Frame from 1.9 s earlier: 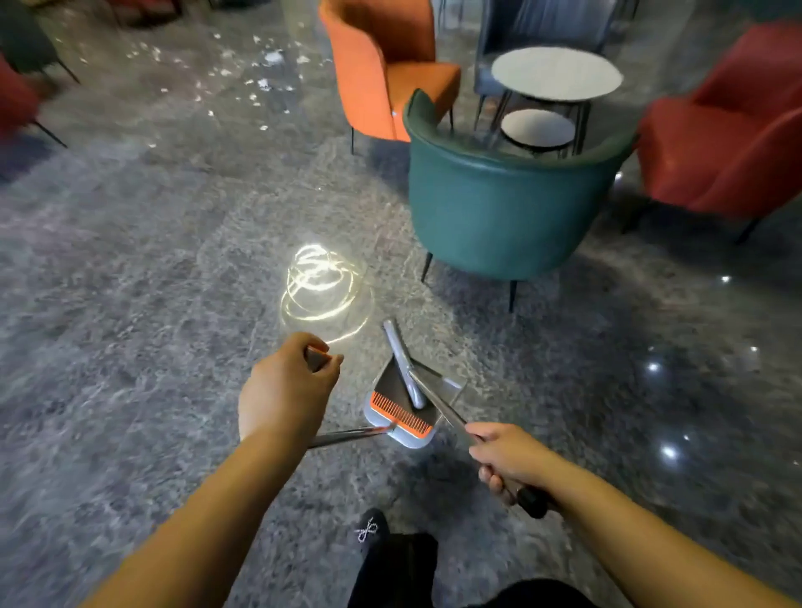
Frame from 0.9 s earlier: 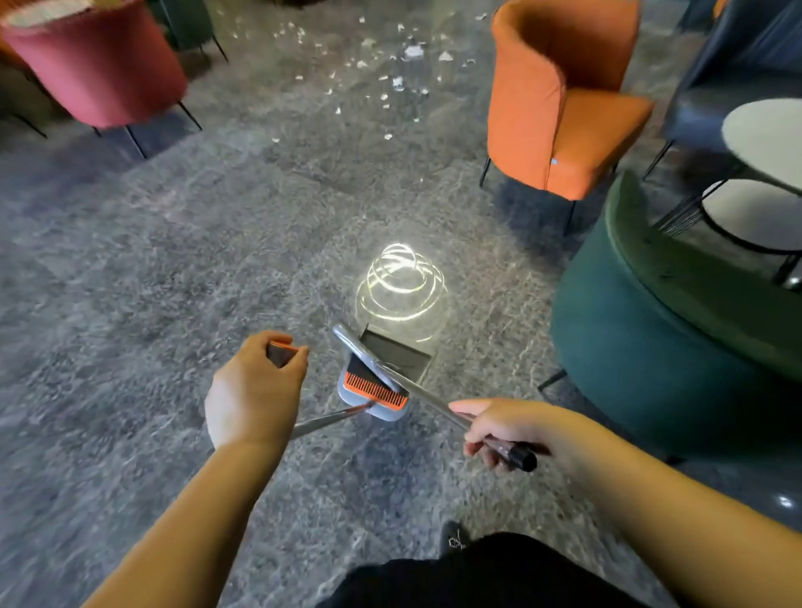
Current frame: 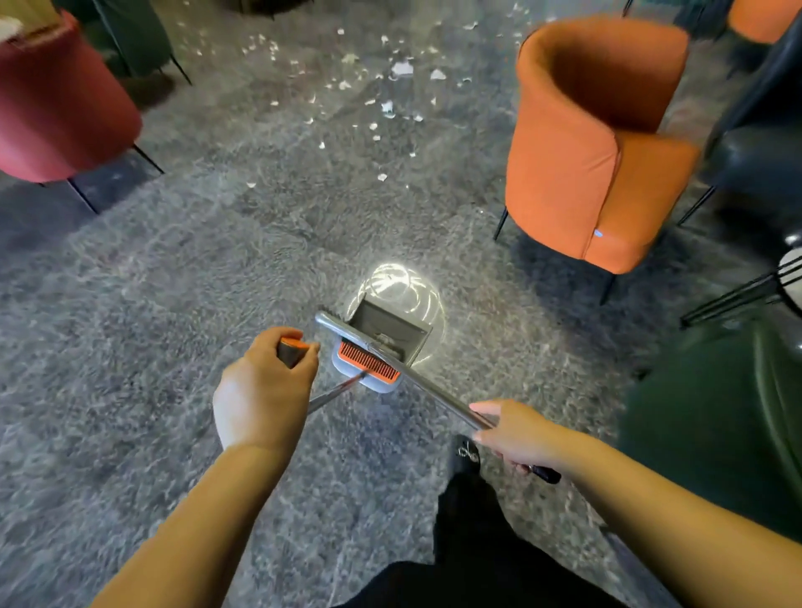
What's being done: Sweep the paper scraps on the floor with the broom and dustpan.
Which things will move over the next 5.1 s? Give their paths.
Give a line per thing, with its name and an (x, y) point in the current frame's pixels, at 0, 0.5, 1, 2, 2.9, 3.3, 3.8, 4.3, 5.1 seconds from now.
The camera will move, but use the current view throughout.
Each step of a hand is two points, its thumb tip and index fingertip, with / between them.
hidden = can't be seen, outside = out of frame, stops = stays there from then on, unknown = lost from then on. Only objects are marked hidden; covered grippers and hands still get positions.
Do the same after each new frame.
gray dustpan with orange comb: (378, 347) (381, 174) (353, 100) outside outside outside outside outside outside
broom with metal handle: (395, 362) (405, 187) (381, 132) (378, 27) outside outside outside outside outside
left hand: (310, 345)/(296, 341) (327, 157)/(316, 157) (319, 86)/(312, 86) outside outside outside outside outside outside
right hand: (475, 435)/(466, 412) (458, 231)/(450, 225) (424, 164)/(419, 166) (404, 43)/(403, 46) outside outside outside outside outside

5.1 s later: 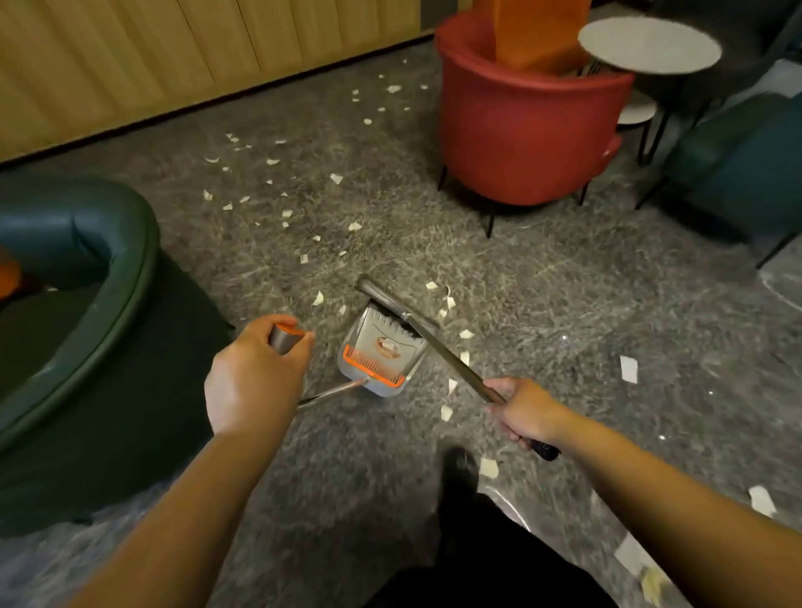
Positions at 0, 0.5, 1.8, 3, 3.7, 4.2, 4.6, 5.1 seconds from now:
gray dustpan with orange comb: (383, 351) (377, 156) outside outside outside outside stops
broom with metal handle: (425, 333) (407, 179) (374, 19) outside outside outside outside outside
round paper scrap: (424, 87) (424, 87) (424, 87) (424, 87) (424, 87) (424, 87) (404, 92) (378, 99)
left hand: (305, 334)/(295, 328) (325, 141)/(317, 140) outside outside outside outside stops
right hand: (490, 410)/(480, 388) (447, 212)/(445, 206) (393, 35)/(391, 35) outside outside outside outside outside

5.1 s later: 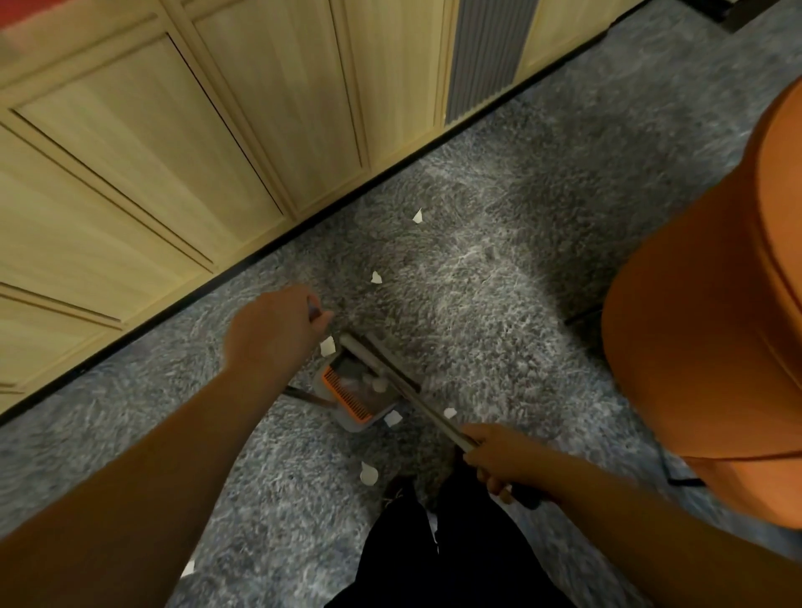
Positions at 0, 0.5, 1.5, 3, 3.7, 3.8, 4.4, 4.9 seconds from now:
gray dustpan with orange comb: (363, 386) (353, 418) outside outside (148, 484) (147, 475) (125, 406) (202, 271)
broom with metal handle: (401, 386) (435, 389) (420, 490) outside (274, 375) (255, 391) (207, 385) (293, 235)
round paper scrap: (380, 385) (364, 396) (306, 547) hidden hidden hidden hidden hidden
left hand: (327, 308)/(309, 311) (303, 342)/(283, 349) outside outside (93, 418)/(67, 436) (91, 407)/(65, 426) (60, 352)/(29, 379) (146, 219)/(128, 227)
right hand: (468, 454)/(453, 439) (502, 482)/(487, 466) (485, 570)/(482, 569) outside (324, 412)/(331, 395) (313, 427)/(317, 420) (280, 415)/(288, 394) (348, 289)/(353, 286)

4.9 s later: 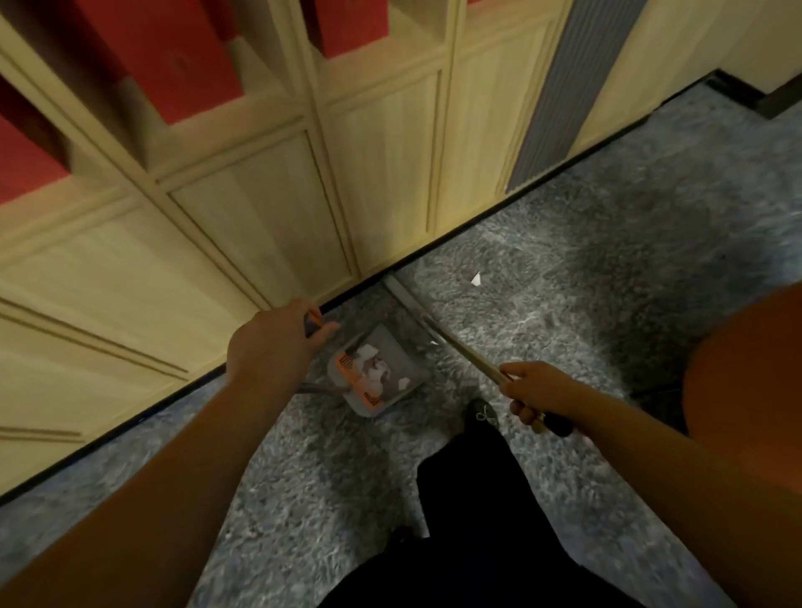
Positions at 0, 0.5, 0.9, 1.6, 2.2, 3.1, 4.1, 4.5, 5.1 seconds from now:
gray dustpan with orange comb: (376, 371) (429, 278) (442, 253) (431, 281) (349, 338) outside outside outside outside
broom with metal handle: (436, 327) (522, 222) (524, 207) (458, 289) (378, 320) outside outside outside outside
left hand: (332, 320)/(311, 325) (405, 227)/(386, 231) (410, 209)/(392, 212) (394, 235)/(376, 239) (286, 298)/(267, 308) outside outside outside outside
right hand: (499, 389)/(493, 380) (568, 266)/(564, 270) (563, 238)/(562, 243) (519, 313)/(510, 321) (454, 354)/(446, 357) (163, 527)/(154, 514) outside outside outside

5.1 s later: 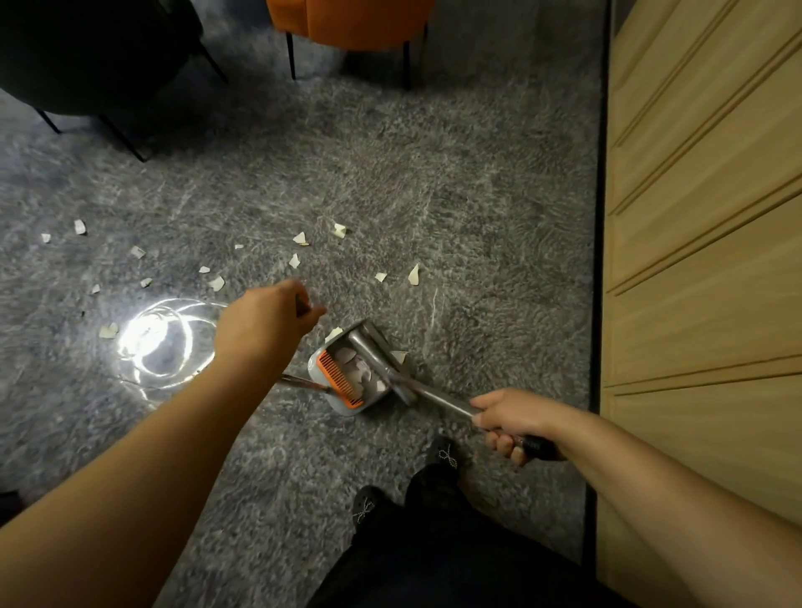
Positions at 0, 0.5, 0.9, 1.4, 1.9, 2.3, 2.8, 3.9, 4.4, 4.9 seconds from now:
gray dustpan with orange comb: (355, 370) (325, 391) (314, 393) (300, 400) (224, 470) (205, 491) (184, 516) (120, 521) (90, 479) (93, 457)
broom with metal handle: (401, 379) (412, 349) (357, 377) (361, 360) (341, 363) (308, 397) (231, 448) (248, 380) (192, 370) (157, 407)
oblong paper scrap: (333, 333) (333, 333) (333, 333) (333, 333) (333, 333) (333, 333) (333, 333) (333, 333) (333, 333) (270, 370)
left hand: (324, 301)/(301, 307) (302, 322)/(279, 331) (307, 316)/(283, 325) (258, 338)/(236, 347) (164, 402)/(138, 416) (171, 410)/(144, 429) (146, 440)/(118, 455) (40, 486)/(22, 499) (13, 444)/outside (24, 432)/(10, 447)
right hand: (477, 419)/(466, 403) (465, 390)/(463, 371) (421, 413)/(415, 392) (430, 410)/(429, 385) (403, 398)/(399, 378) (366, 430)/(364, 421) (316, 466)/(313, 446) (318, 409)/(322, 402) (263, 365)/(268, 358) (256, 392)/(256, 384)

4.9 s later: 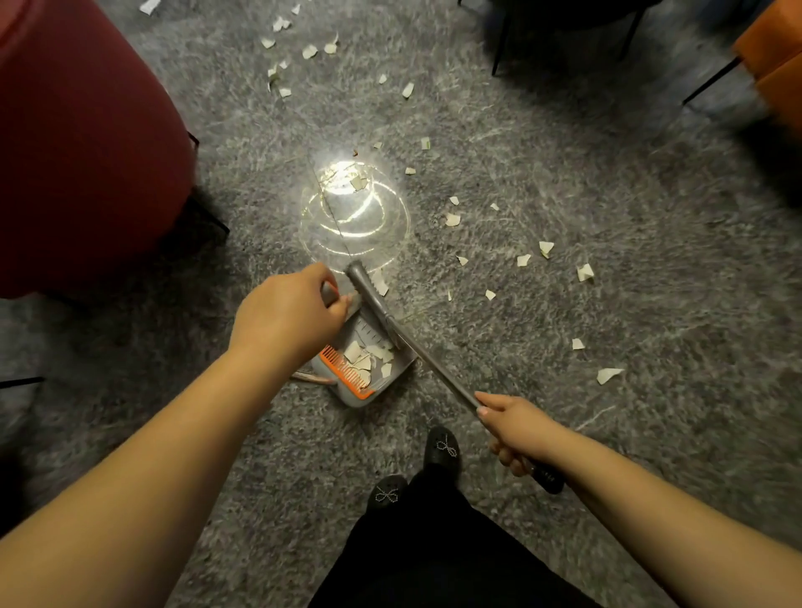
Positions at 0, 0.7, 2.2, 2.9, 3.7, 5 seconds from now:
gray dustpan with orange comb: (365, 356) (301, 299) (269, 306) (231, 317) (223, 320) (445, 194)
broom with metal handle: (399, 330) (375, 248) (338, 270) (329, 253) (270, 280) (581, 210)
oblong paper scrap: (389, 323) (350, 304) hidden hidden hidden hidden
wide white paper scrap: (380, 285) (380, 285) (331, 286) (281, 273) (226, 323) hidden
left hand: (349, 294)/(331, 292) (267, 227)/(252, 228) (245, 215)/(229, 219) (207, 232)/(191, 236) (190, 232)/(173, 237) (455, 115)/(440, 112)
right hand: (479, 407)/(473, 390) (441, 297)/(438, 289) (391, 315)/(389, 309) (388, 307)/(388, 298) (354, 329)/(349, 320) (604, 262)/(601, 269)

